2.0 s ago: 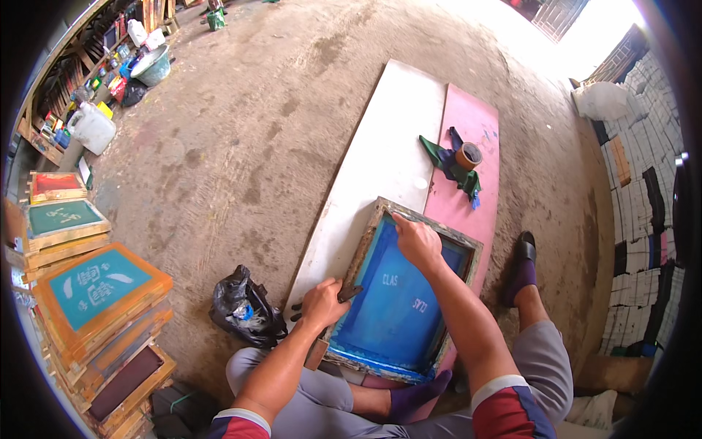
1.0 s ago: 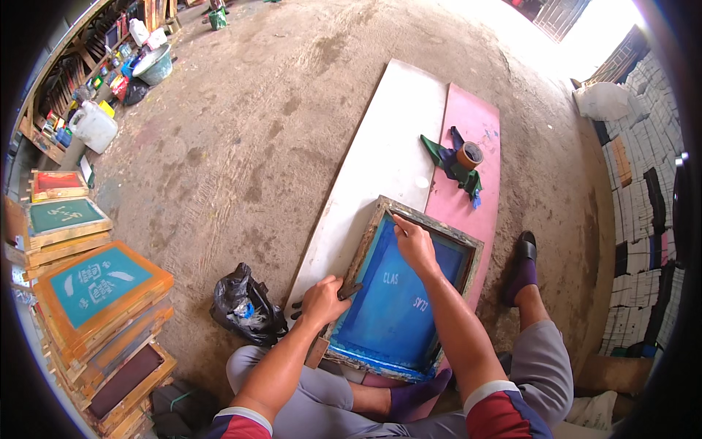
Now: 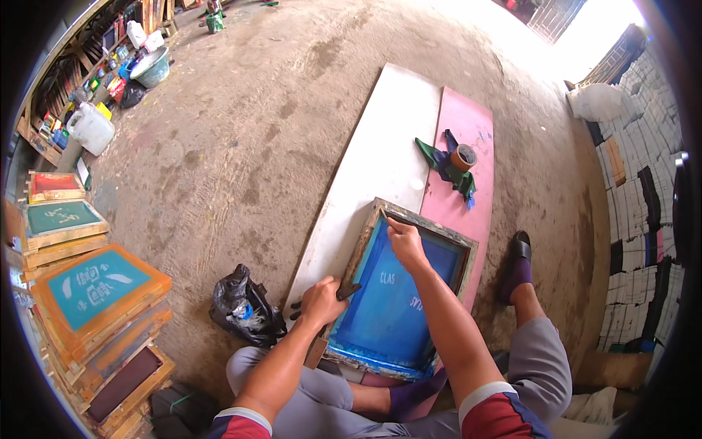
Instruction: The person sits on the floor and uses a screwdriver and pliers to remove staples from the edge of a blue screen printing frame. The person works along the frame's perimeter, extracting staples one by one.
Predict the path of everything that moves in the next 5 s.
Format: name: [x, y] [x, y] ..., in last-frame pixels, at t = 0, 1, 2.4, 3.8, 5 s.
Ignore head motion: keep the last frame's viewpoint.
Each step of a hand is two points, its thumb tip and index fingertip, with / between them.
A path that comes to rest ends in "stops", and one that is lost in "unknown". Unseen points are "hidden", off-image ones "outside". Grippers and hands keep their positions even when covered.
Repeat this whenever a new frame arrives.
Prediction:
blue screen printing frame: [395, 290] [393, 292] [398, 289] [396, 270] [391, 267]
clear-handled screwdriver: [387, 219] [383, 224] [449, 285] [464, 232] [402, 292]
dark-handled pliers: [331, 297] [329, 301] [328, 293] [348, 317] [363, 333]
left hand: [347, 301]/[340, 290] [346, 304]/[337, 290] [346, 294]/[333, 290] [379, 327]/[373, 314] [389, 319]/[381, 314]
right hand: [391, 229]/[390, 219] [387, 233]/[385, 223] [450, 296]/[454, 282] [465, 245]/[467, 236] [407, 307]/[413, 298]

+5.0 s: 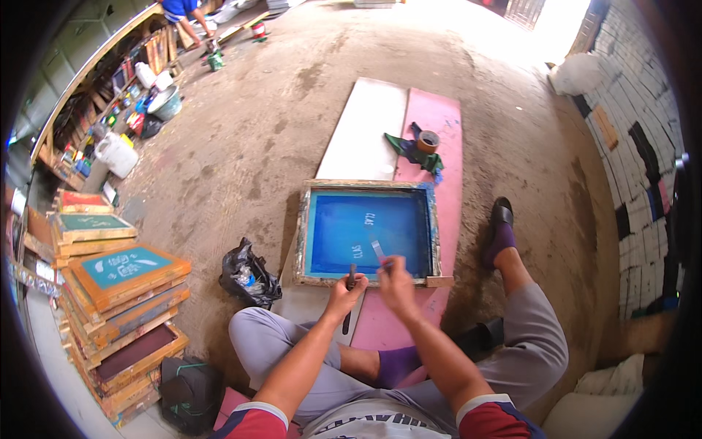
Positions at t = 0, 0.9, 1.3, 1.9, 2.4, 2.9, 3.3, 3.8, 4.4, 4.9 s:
blue screen printing frame: [367, 234] [378, 236] [378, 236] [378, 236] [378, 236] [378, 236] [378, 236] [378, 236] [376, 234] [380, 227]
clear-handled screwdriver: [380, 255] [392, 275] [534, 352] [511, 353] [500, 348] [518, 350] [565, 360] [450, 269] [440, 281] [421, 289]
dark-handled pliers: [349, 294] [399, 286] [539, 339] [510, 347] [497, 343] [514, 348] [560, 355] [447, 289] [338, 293] [363, 280]
loose black sandal: [477, 339] [477, 339] [477, 339] [494, 332] [451, 352] [442, 368] hidden hidden hidden hidden
left hand: [369, 278]/[366, 279] [406, 270]/[413, 267] [551, 333]/[559, 326] [523, 344]/[519, 345] [513, 340]/[510, 342] [528, 347]/[525, 349] [578, 347]/[578, 348] [459, 276]/[459, 280] [360, 294]/[356, 277] [389, 282]/[373, 269]
right hand: [385, 268]/[390, 260] [410, 297]/[414, 282] [565, 376]/[566, 348] [482, 336]/[499, 333] [463, 358]/[474, 339] [441, 391]/[445, 372] [528, 364]/[535, 349] [462, 302]/[465, 292] [437, 285]/[439, 286] [418, 300]/[421, 295]

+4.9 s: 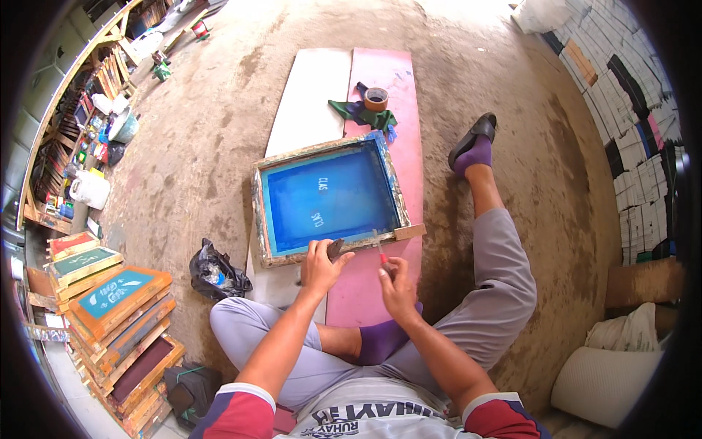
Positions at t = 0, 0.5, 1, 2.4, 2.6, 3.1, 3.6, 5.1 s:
clear-handled screwdriver: [384, 259] [343, 285] [341, 281] [322, 278] [321, 275] [320, 272] [299, 277] [314, 278]
dark-handled pliers: [321, 259] [350, 279] [379, 274] [391, 265] [391, 266] [360, 283] [334, 293] [406, 256]
left hand: [349, 256]/[331, 245] [344, 266]/[355, 266] [347, 272]/[361, 252] [325, 268]/[328, 262] [323, 258]/[323, 261] [334, 254]/[333, 255] [306, 262]/[307, 270] [322, 266]/[324, 276]
right hand: [381, 271]/[386, 265] [361, 290]/[364, 278] [372, 291]/[375, 274] [381, 272]/[383, 275] [382, 274]/[382, 275] [356, 291]/[353, 294] [331, 295]/[331, 303] [401, 257]/[403, 265]

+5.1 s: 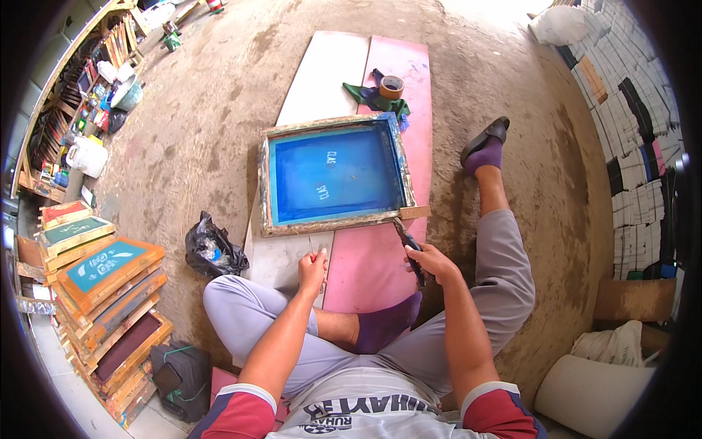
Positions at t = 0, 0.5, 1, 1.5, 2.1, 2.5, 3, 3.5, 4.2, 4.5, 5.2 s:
clear-handled screwdriver: [315, 260] [316, 259] [317, 257] [315, 257] [286, 268] [275, 257] [310, 261] [332, 263] [322, 257] [305, 256] [300, 257]
dark-handled pliers: [410, 246] [410, 244] [411, 242] [402, 248] [330, 278] [355, 266] [398, 249] [393, 247] [366, 266] [341, 279] [387, 249]
left hand: [324, 249]/[325, 260] [325, 248]/[326, 259] [326, 249]/[327, 260] [327, 250]/[327, 259] [300, 250]/[303, 254] [287, 246]/[286, 256] [319, 261]/[315, 252] [340, 266]/[337, 251] [335, 252]/[335, 252] [315, 250]/[318, 254] [308, 247]/[309, 258]
right hand: [406, 247]/[406, 255] [407, 244]/[405, 251] [408, 252]/[412, 254] [403, 261]/[408, 257] [333, 290]/[331, 287] [350, 276]/[352, 274] [390, 253]/[391, 254] [383, 250]/[385, 251] [362, 274]/[359, 273] [336, 284]/[336, 284] [381, 245]/[380, 254]

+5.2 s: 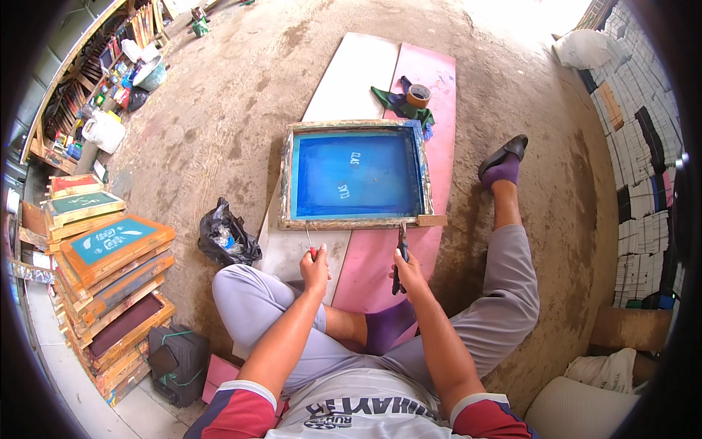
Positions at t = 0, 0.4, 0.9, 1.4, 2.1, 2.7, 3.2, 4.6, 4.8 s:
clear-handled screwdriver: [314, 254] [316, 252] [321, 252] [320, 254] [298, 261] [315, 252] [319, 253] [303, 255] [312, 253]
dark-handled pliers: [401, 254] [398, 251] [400, 248] [399, 257] [361, 273] [395, 251] [393, 251] [379, 263] [398, 254]
left hand: [323, 244]/[323, 255] [326, 245]/[326, 256] [331, 246]/[330, 256] [330, 246]/[330, 254] [307, 251]/[309, 259] [324, 246]/[325, 255] [328, 246]/[329, 256] [312, 244]/[314, 255] [320, 243]/[322, 253]
right hand: [396, 249]/[394, 258] [390, 249]/[391, 252] [393, 256]/[408, 244] [390, 265]/[391, 264] [352, 277]/[353, 275] [385, 252]/[388, 247] [383, 258]/[387, 251] [372, 267]/[373, 264] [388, 254]/[390, 256]

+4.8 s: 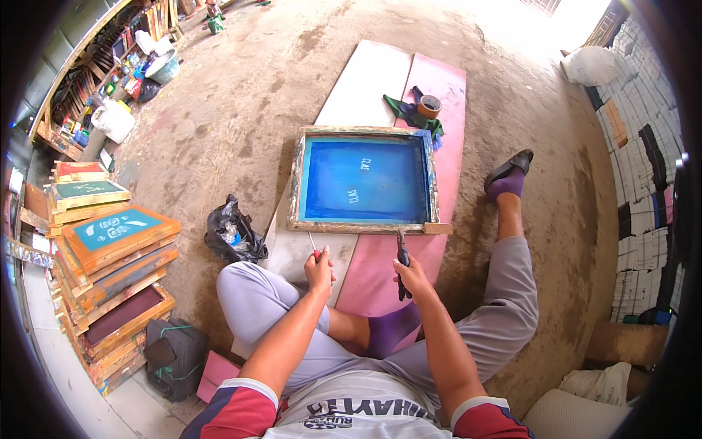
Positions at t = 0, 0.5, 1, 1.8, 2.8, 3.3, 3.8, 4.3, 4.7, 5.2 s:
clear-handled screwdriver: [317, 255] [320, 253] [320, 254] [320, 253] [337, 248] [332, 248] [329, 254] [334, 254] stops
dark-handled pliers: [403, 260] [407, 256] [419, 248] [410, 251] [410, 244] [409, 243] [410, 248] [409, 248] [409, 251] [405, 256]
left hand: [325, 246]/[327, 256] [329, 247]/[331, 256] [328, 247]/[330, 257] [330, 248]/[332, 258] [348, 247]/[347, 250] [344, 247]/[342, 250] [341, 253]/[341, 256] [346, 252]/[346, 255] stops
right hand: [393, 260]/[394, 262] [399, 257]/[400, 255] [420, 250]/[415, 253] [415, 263]/[415, 258] [415, 257]/[415, 249] [412, 257]/[413, 252] [413, 262]/[413, 257] [406, 260]/[408, 255] [414, 263]/[414, 258] [405, 267]/[407, 264]

